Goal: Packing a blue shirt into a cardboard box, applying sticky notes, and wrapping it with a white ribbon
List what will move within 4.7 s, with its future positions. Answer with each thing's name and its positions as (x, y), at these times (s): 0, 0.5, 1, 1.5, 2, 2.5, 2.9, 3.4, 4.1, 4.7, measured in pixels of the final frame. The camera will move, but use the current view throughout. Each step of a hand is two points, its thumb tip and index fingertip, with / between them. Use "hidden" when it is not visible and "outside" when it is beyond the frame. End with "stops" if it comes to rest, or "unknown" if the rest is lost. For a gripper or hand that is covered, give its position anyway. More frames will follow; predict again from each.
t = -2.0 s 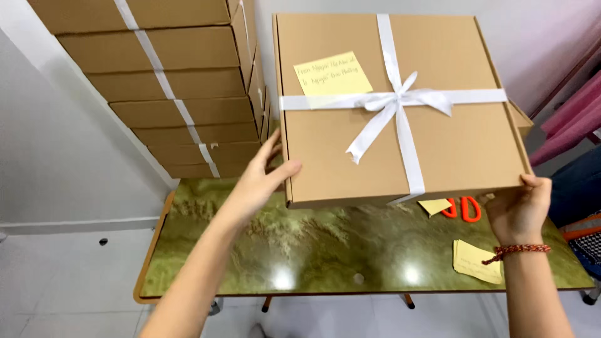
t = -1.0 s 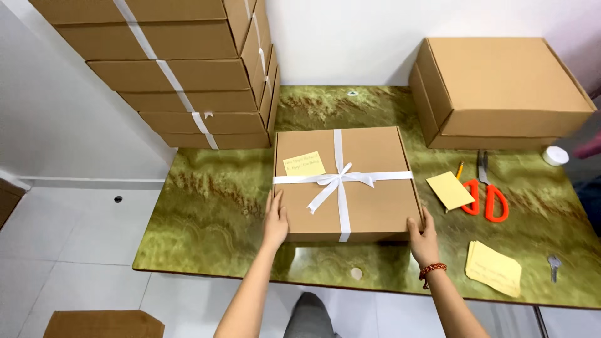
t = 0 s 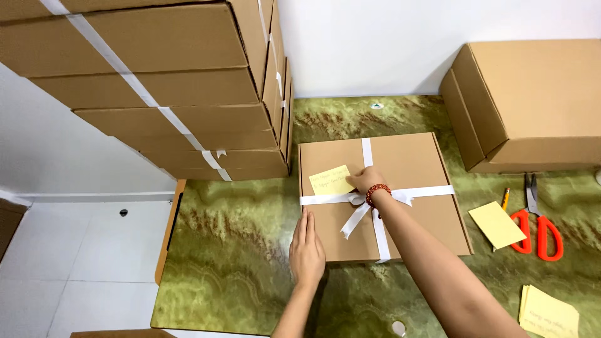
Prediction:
single handwritten yellow sticky note: (332, 182) (412, 183) (558, 303) outside outside (548, 259) (414, 229) (257, 266) (217, 274) (222, 271)
stack of handwritten yellow sticky notes: (548, 314) (548, 314) (548, 314) (548, 314) (543, 327) (534, 275) (415, 233) (259, 269) (219, 275) (222, 272)
left hand: (315, 234)/(311, 213) (330, 227)/(322, 207) (500, 324)/(511, 300) (524, 305)/(527, 278) (543, 315)/(572, 304) (503, 246)/(502, 242) (384, 226)/(380, 222) (238, 269)/(230, 266) (236, 278)/(225, 260) (273, 236)/(257, 224)
right hand: (347, 178)/(355, 186) (430, 186)/(431, 188) (579, 316)/(573, 319) outside outside (578, 263)/(572, 264) (433, 216)/(431, 215) (270, 246)/(279, 231) (258, 266)/(256, 258) (303, 258)/(294, 250)

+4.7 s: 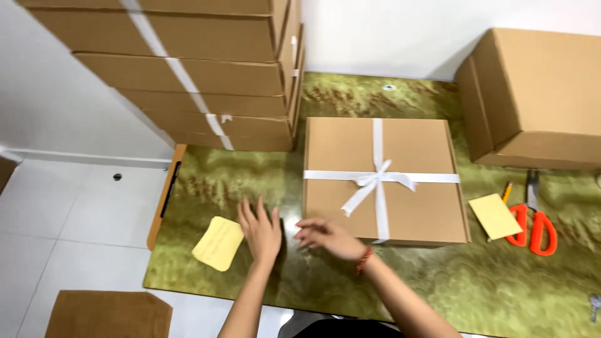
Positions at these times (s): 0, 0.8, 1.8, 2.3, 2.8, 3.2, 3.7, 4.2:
brown cardboard mailer box: (383, 179) (383, 179) (383, 179) (383, 179) (383, 179) (383, 179) (390, 182) (403, 184)
long white ribbon: (379, 177) (380, 178) (372, 171) (397, 177) (437, 179) (389, 177) (389, 177) (400, 177)
left hand: (276, 210)/(259, 197) (361, 198)/(352, 202) (374, 149)/(369, 147) (413, 49)/(410, 32) (337, 164)/(338, 154) (318, 192)/(304, 169) (315, 194)/(297, 186) (330, 168)/(311, 147)
right hand: (305, 234)/(296, 225) (402, 180)/(406, 181) (389, 194)/(393, 184) (384, 201)/(378, 198) (508, 222)/(512, 213) (468, 228)/(484, 226) (456, 208)/(448, 215) (481, 222)/(469, 219)

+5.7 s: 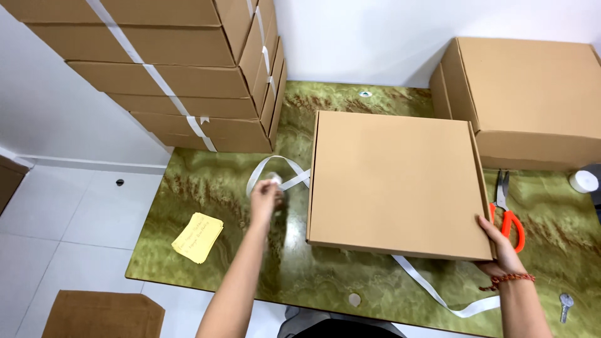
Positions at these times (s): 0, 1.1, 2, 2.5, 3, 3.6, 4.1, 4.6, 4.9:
brown cardboard mailer box: (397, 183) (379, 191) (394, 189) (358, 171) (348, 192) stops
long white ribbon: (293, 180) (250, 213) (254, 219) (252, 215) (272, 247) outside outside outside outside
left hand: (276, 184)/(277, 183) (278, 247)/(269, 224) (266, 243)/(256, 226) (258, 225)/(262, 224) (277, 269)/(288, 260) outside outside outside outside
right hand: (479, 218)/(469, 216) (456, 227)/(448, 223) (472, 216)/(464, 215) (428, 191)/(423, 190) (375, 222)/(374, 203) outside outside outside outside

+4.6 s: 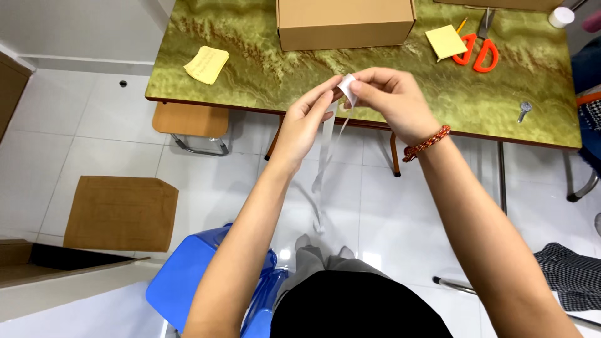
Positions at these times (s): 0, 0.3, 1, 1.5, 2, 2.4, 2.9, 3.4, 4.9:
long white ribbon: (333, 122) (335, 122) (338, 91) (339, 70) (335, 99) (329, 118) (303, 115) (360, 118) (491, 114)
left hand: (331, 92)/(340, 74) (333, 83)/(346, 65) (323, 112)/(335, 114) (343, 98)/(315, 42) (346, 90)/(352, 88) (351, 41)/(357, 44) (229, 50)/(231, 46) (296, 147)/(304, 150) (517, 124)/(525, 139)
right hand: (350, 84)/(344, 80) (368, 55)/(335, 89) (348, 17)/(328, 23) outside (363, 88)/(360, 86) (321, 139)/(310, 137) (352, 141)/(347, 160) (369, 107)/(358, 113) (554, 72)/(531, 74)

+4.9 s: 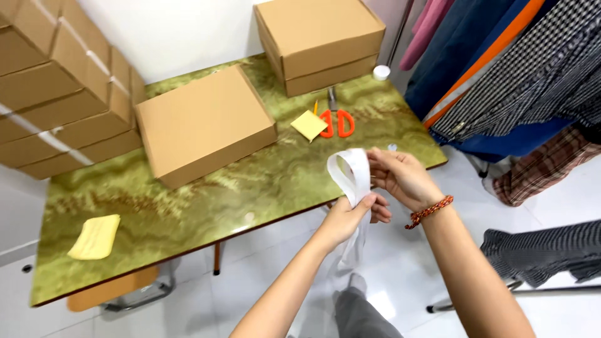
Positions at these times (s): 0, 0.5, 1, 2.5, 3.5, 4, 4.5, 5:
brown cardboard mailer box: (205, 124) (205, 124) (205, 124) (205, 124) (210, 127) (216, 131) (210, 118) (213, 118)
long white ribbon: (355, 188) (390, 131) (385, 104) (353, 101) stops
left hand: (373, 195)/(387, 202) (377, 123)/(385, 125) (378, 100)/(372, 107) (275, 153)/(278, 153) (202, 175)/(209, 182) (205, 177)/(208, 177) (127, 69)/(127, 80) (148, 46)/(149, 57)
right hand: (371, 151)/(360, 154) (394, 176)/(388, 175) (387, 139)/(389, 139) (303, 118)/(301, 120) (284, 129)/(288, 138) (284, 113)/(281, 123) (275, 124)/(276, 117) (289, 133)/(289, 124)

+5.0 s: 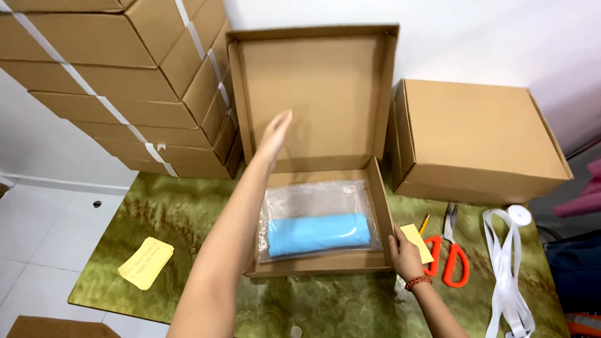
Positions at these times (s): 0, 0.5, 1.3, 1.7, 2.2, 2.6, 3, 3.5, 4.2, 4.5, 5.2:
rolled blue shirt in clear plastic bag: (317, 228) (317, 228) (313, 209) (313, 212) (306, 235) (315, 316) outside outside outside outside outside
left hand: (292, 109)/(286, 111) (292, 254)/(266, 224) (262, 210)/(254, 189) (260, 188)/(252, 168) (269, 213)/(263, 181) (254, 234)/(260, 201) (247, 270)/(259, 259) outside/(260, 334) outside outside outside
right hand: (389, 238)/(392, 225) (366, 262)/(365, 216) (382, 205)/(381, 184) (390, 178)/(392, 169) (381, 200)/(372, 189) (433, 213)/(418, 186) (473, 235)/(456, 232) (477, 320)/(477, 285) outside outside outside

